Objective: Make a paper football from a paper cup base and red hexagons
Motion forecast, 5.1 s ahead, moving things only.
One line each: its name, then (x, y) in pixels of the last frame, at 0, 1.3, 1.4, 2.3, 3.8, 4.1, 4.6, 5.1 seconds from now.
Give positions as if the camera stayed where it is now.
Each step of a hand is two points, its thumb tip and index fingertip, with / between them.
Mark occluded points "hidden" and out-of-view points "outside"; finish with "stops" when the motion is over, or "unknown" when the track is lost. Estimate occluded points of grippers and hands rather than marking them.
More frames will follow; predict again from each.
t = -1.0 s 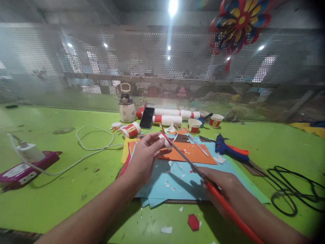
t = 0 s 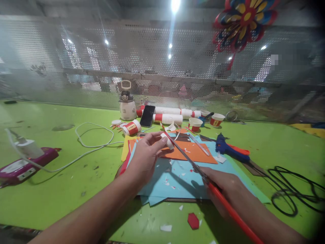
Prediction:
right hand: (202, 183)/(187, 172) (199, 182)/(187, 171) (199, 181)/(185, 169) (203, 183)/(189, 173) (202, 183)/(193, 180) (203, 181)/(190, 173) stops

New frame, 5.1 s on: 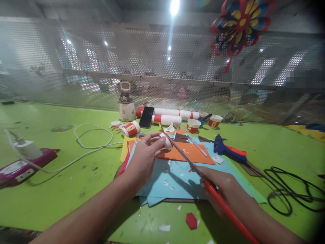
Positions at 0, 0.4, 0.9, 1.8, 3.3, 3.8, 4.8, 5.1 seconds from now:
left hand: (168, 137)/(165, 135) (169, 138)/(165, 136) (169, 138)/(166, 135) (169, 139)/(167, 139) (169, 138)/(164, 136) (169, 138)/(167, 134) (169, 138)/(171, 139) (168, 138)/(170, 140)

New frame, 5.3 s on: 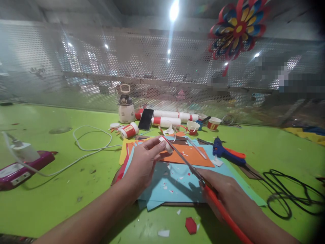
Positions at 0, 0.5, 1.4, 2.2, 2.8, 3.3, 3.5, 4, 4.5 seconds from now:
scissors with red and yellow handles: (200, 179) (202, 179) (202, 178) (204, 180) (203, 179) (204, 180) (204, 179) (204, 179) (202, 163)
left hand: (168, 141)/(170, 143) (169, 142)/(171, 142) (167, 141)/(165, 137) (169, 142)/(165, 137) (171, 142)/(166, 137) (170, 142)/(165, 136) (170, 142)/(165, 135) (171, 144)/(170, 138) (170, 143)/(167, 132)
right hand: (198, 184)/(186, 174) (199, 183)/(186, 173) (200, 183)/(188, 172) (201, 183)/(189, 177) (202, 183)/(189, 172) (203, 183)/(189, 173) (205, 183)/(189, 171) (201, 184)/(189, 175) (206, 168)/(197, 163)

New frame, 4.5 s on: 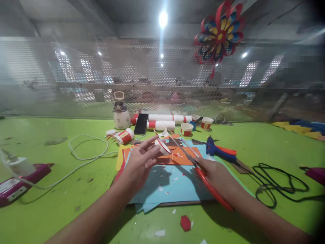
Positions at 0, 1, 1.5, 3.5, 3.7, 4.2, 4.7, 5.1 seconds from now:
white paper cup base: (162, 146) (157, 148) (154, 148) (171, 159) (169, 157) (164, 153) (162, 149) (164, 153)
scissors with red and yellow handles: (194, 163) (189, 164) (191, 153) (205, 174) (202, 169) (198, 165) (198, 157) (197, 160)
left hand: (161, 147)/(159, 136) (155, 143)/(160, 141) (158, 145)/(158, 144) (176, 169)/(174, 151) (173, 169)/(173, 146) (169, 158)/(166, 141) (167, 158)/(166, 139) (171, 159)/(163, 139)
right hand: (198, 167)/(190, 163) (187, 168)/(188, 162) (190, 157)/(190, 151) (257, 230)/(237, 214) (212, 174)/(202, 171) (212, 173)/(199, 165) (209, 168)/(199, 153) (208, 171)/(196, 156)

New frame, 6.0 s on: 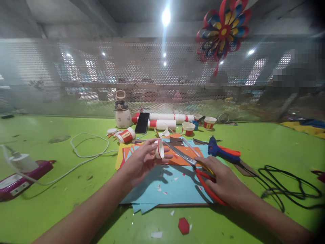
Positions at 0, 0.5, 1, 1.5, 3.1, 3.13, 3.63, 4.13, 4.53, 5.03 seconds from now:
white paper cup base: (160, 149) (157, 149) (159, 147) (156, 150) (172, 176) (172, 176) (173, 177) stops
scissors with red and yellow handles: (195, 163) (195, 165) (206, 164) (204, 165) (198, 164) stops
left hand: (159, 143)/(161, 141) (154, 141)/(160, 145) (161, 148)/(160, 135) (160, 153)/(160, 139) (175, 180)/(175, 165) (175, 180)/(175, 165) (176, 183)/(177, 173) (174, 187)/(179, 173) stops
right hand: (210, 178)/(194, 161) (210, 179)/(194, 162) (203, 169)/(198, 162) (204, 172)/(197, 163) (221, 126)/(222, 125) (218, 128)/(218, 126) (209, 119)/(210, 117) unknown

